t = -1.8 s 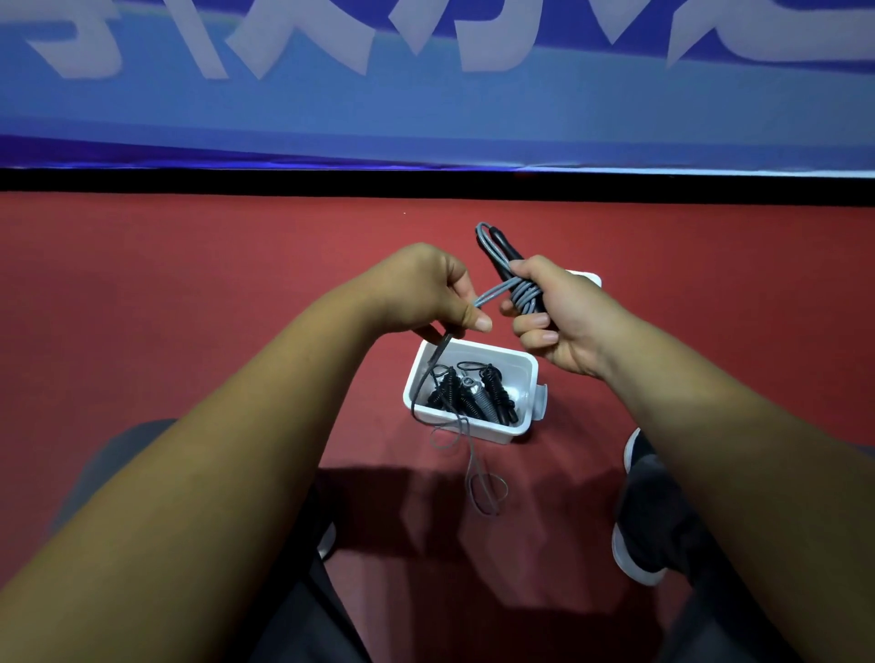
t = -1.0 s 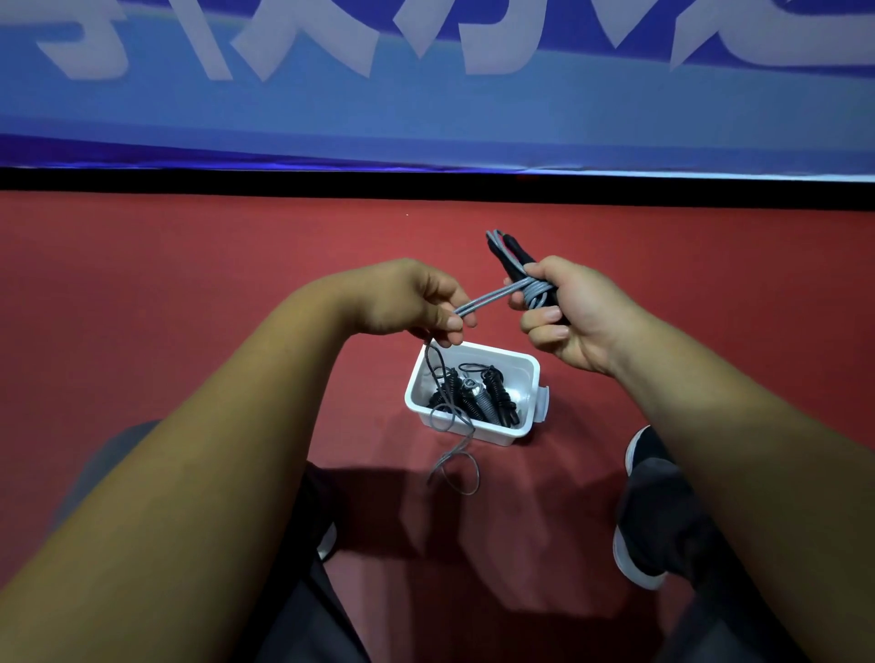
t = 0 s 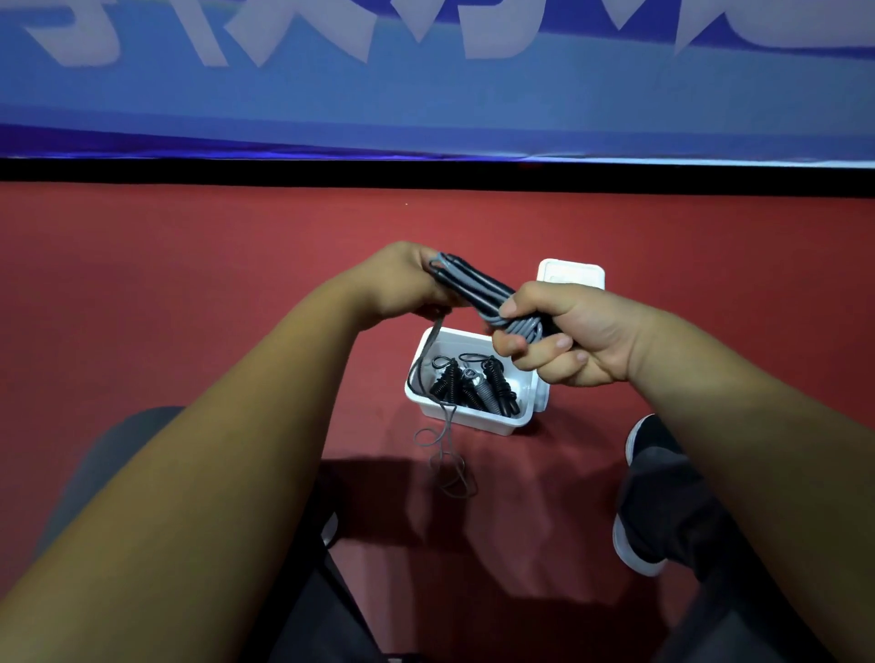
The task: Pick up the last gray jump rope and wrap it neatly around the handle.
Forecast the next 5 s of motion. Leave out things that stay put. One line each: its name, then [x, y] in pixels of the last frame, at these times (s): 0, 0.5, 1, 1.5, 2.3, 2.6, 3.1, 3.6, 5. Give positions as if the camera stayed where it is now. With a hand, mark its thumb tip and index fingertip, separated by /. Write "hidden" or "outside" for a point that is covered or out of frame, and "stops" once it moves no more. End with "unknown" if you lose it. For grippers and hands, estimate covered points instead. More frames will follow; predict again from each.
gray jump rope with black handles: [503, 312] [500, 360] [507, 299] [528, 291] [527, 288] [524, 289] [505, 356] [518, 336] [514, 306]
left hand: [455, 304]/[466, 298] [469, 306]/[489, 303] [467, 328]/[465, 313] [483, 296]/[493, 304] [469, 322]/[472, 326] [470, 344]/[474, 339] [475, 317]/[489, 311] [473, 302]/[488, 287] [467, 306]/[478, 301]
right hand: [503, 319]/[493, 322] [491, 365]/[490, 373] [501, 317]/[504, 322] [531, 245]/[513, 301] [514, 274]/[516, 306] [516, 283]/[531, 302] [500, 352]/[469, 384] [503, 331]/[503, 344] [503, 290]/[503, 327]

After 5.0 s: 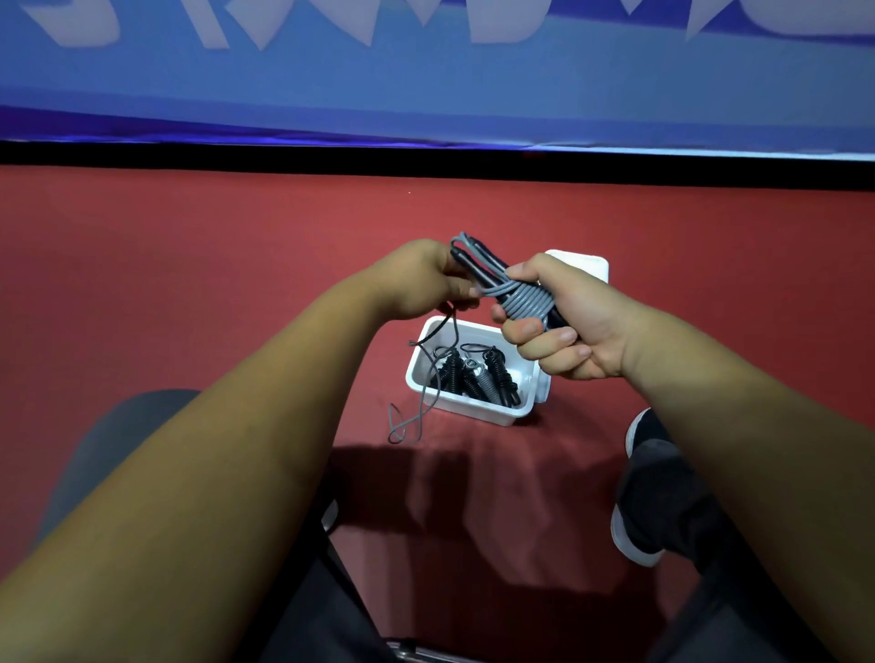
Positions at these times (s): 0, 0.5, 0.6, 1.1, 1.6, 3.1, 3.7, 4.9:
gray jump rope with black handles: [518, 294] [512, 357] [507, 359] [524, 300] [535, 287] [506, 360] [513, 336] [536, 294]
left hand: [470, 294]/[482, 288] [485, 295]/[498, 288] [488, 299]/[500, 290] [470, 311]/[471, 290] [492, 290]/[487, 295] [469, 311]/[481, 304] [467, 292]/[483, 278] [483, 322]/[486, 305]
right hand: [507, 277]/[507, 315] [493, 348]/[470, 378] [490, 351]/[488, 378] [512, 268]/[509, 300] [536, 240]/[523, 291] [483, 340]/[456, 382] [499, 296]/[485, 344] [523, 244]/[514, 296]

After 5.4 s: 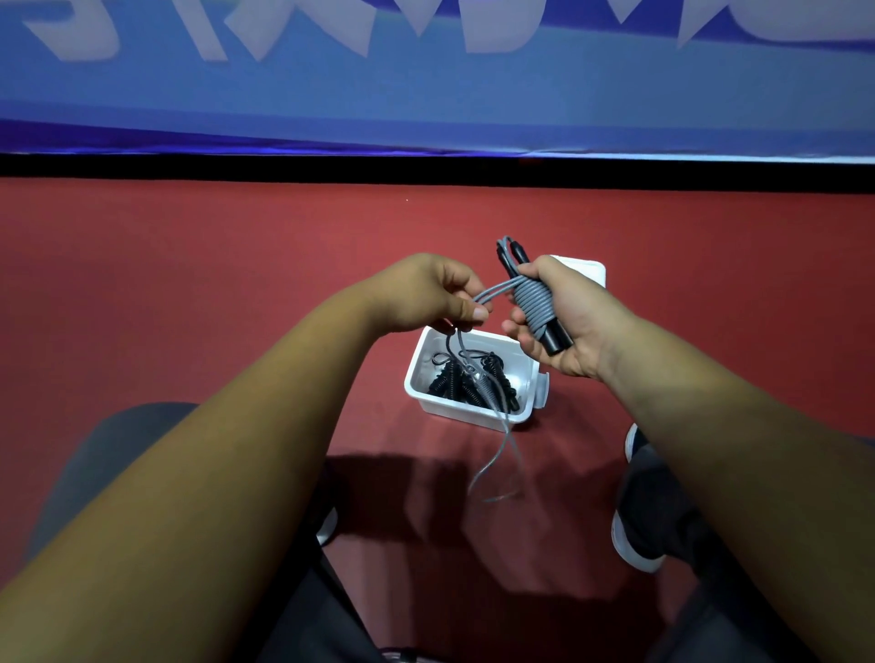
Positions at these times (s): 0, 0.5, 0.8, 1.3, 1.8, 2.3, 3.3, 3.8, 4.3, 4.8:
gray jump rope with black handles: [533, 299] [537, 297] [530, 300] [512, 336] [508, 361] [518, 315] [540, 285] [527, 295] [510, 371] [521, 331]
left hand: [479, 316]/[481, 310] [467, 323]/[478, 312] [465, 321]/[469, 323] [458, 321]/[476, 318] [465, 318]/[476, 311] [468, 319]/[459, 313] [475, 267]/[486, 281] [467, 304]/[472, 300] [463, 314]/[478, 306] [459, 312]/[467, 297]
right hand: [516, 270]/[504, 301] [518, 264]/[506, 298] [509, 270]/[496, 306] [486, 312]/[445, 343] [480, 322]/[476, 366] [507, 269]/[496, 310] [528, 242]/[509, 278] [506, 262]/[480, 309] [472, 349]/[446, 375] [500, 286]/[489, 327]

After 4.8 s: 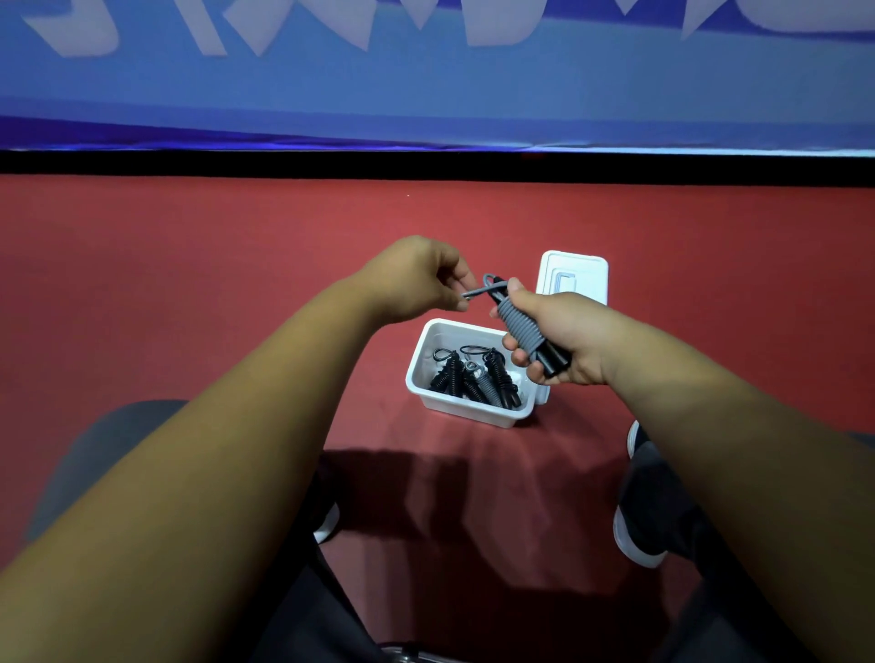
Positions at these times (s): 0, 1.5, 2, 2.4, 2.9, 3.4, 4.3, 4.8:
gray jump rope with black handles: [522, 327] [519, 321] [514, 364] [520, 334] [527, 307] [533, 301] [513, 390] [523, 342]
left hand: [460, 308]/[468, 292] [465, 314]/[474, 311] [469, 307]/[478, 299] [468, 311]/[472, 293] [486, 275]/[481, 292] [475, 290]/[475, 295] [472, 329]/[490, 329] [471, 304]/[494, 291]
right hand: [502, 281]/[490, 323] [489, 288]/[489, 333] [476, 339]/[469, 371] [495, 294]/[491, 318] [511, 261]/[504, 302] [514, 250]/[501, 299] [464, 361]/[457, 393] [483, 320]/[498, 337]

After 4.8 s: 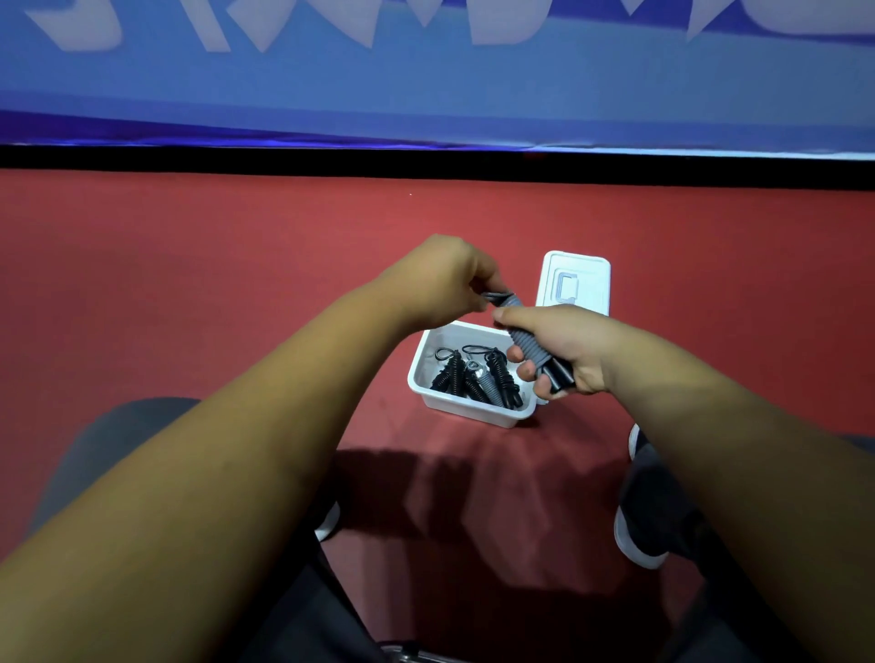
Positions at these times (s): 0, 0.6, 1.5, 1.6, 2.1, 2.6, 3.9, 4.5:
gray jump rope with black handles: [528, 342] [535, 316] [535, 310] [535, 310] [535, 317] [526, 327] [536, 327] [535, 324]
left hand: [477, 303]/[499, 291] [501, 287]/[492, 300] [488, 286]/[488, 295] [489, 281]/[487, 299] [466, 296]/[494, 296] [477, 274]/[479, 257] [493, 287]/[493, 284] [483, 282]/[486, 269]
right hand: [489, 319]/[503, 337] [516, 263]/[510, 308] [529, 259]/[507, 306] [529, 258]/[505, 307] [523, 267]/[502, 314] [509, 278]/[493, 327] [513, 280]/[506, 323] [516, 274]/[501, 319]

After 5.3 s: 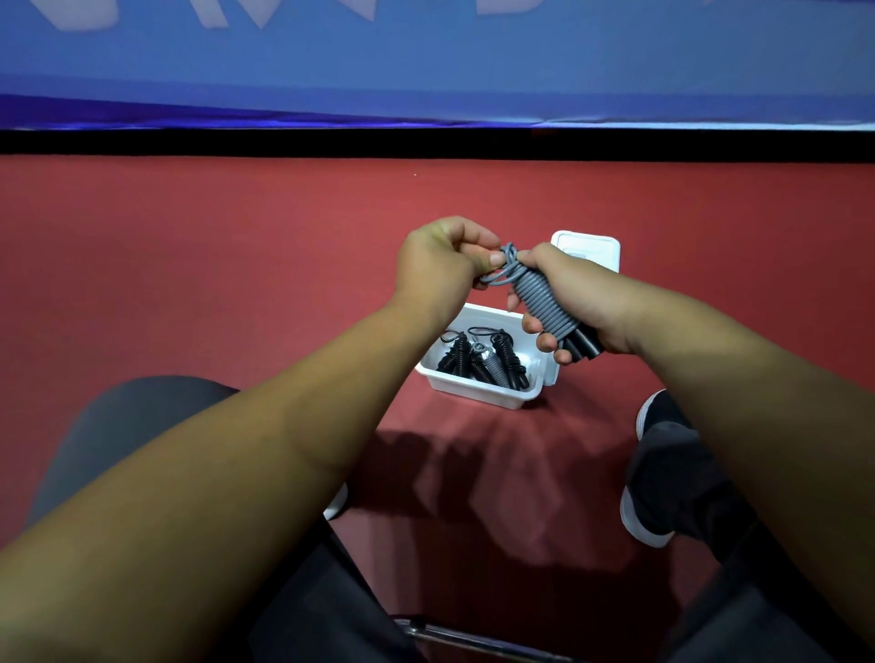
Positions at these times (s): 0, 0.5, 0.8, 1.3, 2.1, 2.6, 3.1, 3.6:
gray jump rope with black handles: [545, 303] [554, 302] [548, 309] [547, 299] [525, 316] [520, 284] [518, 322] [492, 346]
left hand: [494, 263]/[489, 255] [505, 255]/[508, 238] [506, 254]/[515, 242] [509, 241]/[522, 228] [466, 231]/[474, 228] [456, 228]/[465, 221] [470, 257]/[472, 252] [458, 300]/[467, 290]
right hand: [519, 258]/[510, 306] [525, 248]/[526, 303] [525, 251]/[528, 303] [529, 251]/[512, 298] [491, 265]/[496, 318] [496, 273]/[506, 305] [504, 328]/[507, 326] [483, 338]/[488, 340]

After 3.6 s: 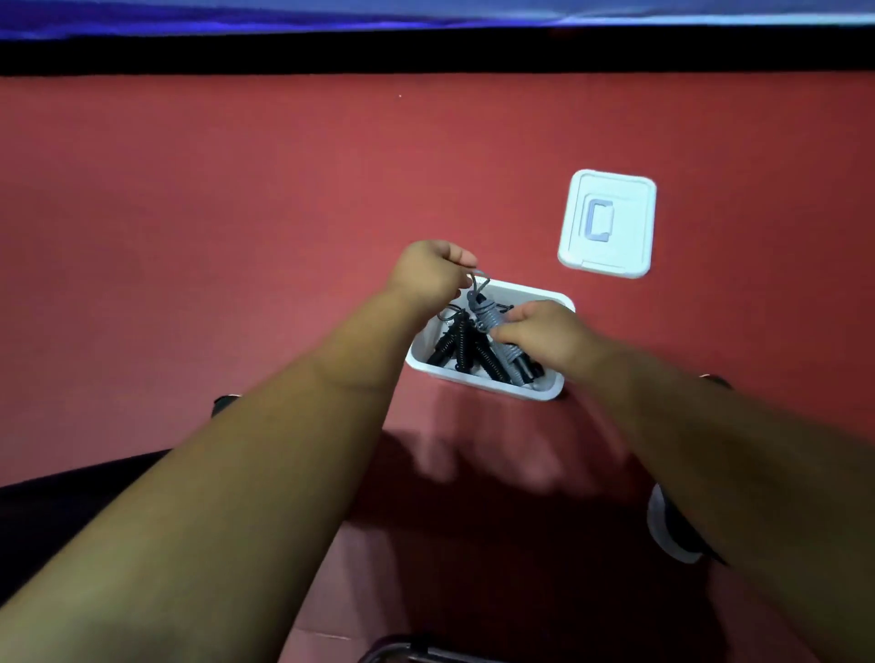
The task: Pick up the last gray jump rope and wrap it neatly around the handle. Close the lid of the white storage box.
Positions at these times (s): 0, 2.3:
gray jump rope with black handles: [502, 335] [478, 344]
left hand: [459, 287]/[472, 273] [509, 248]/[529, 249]

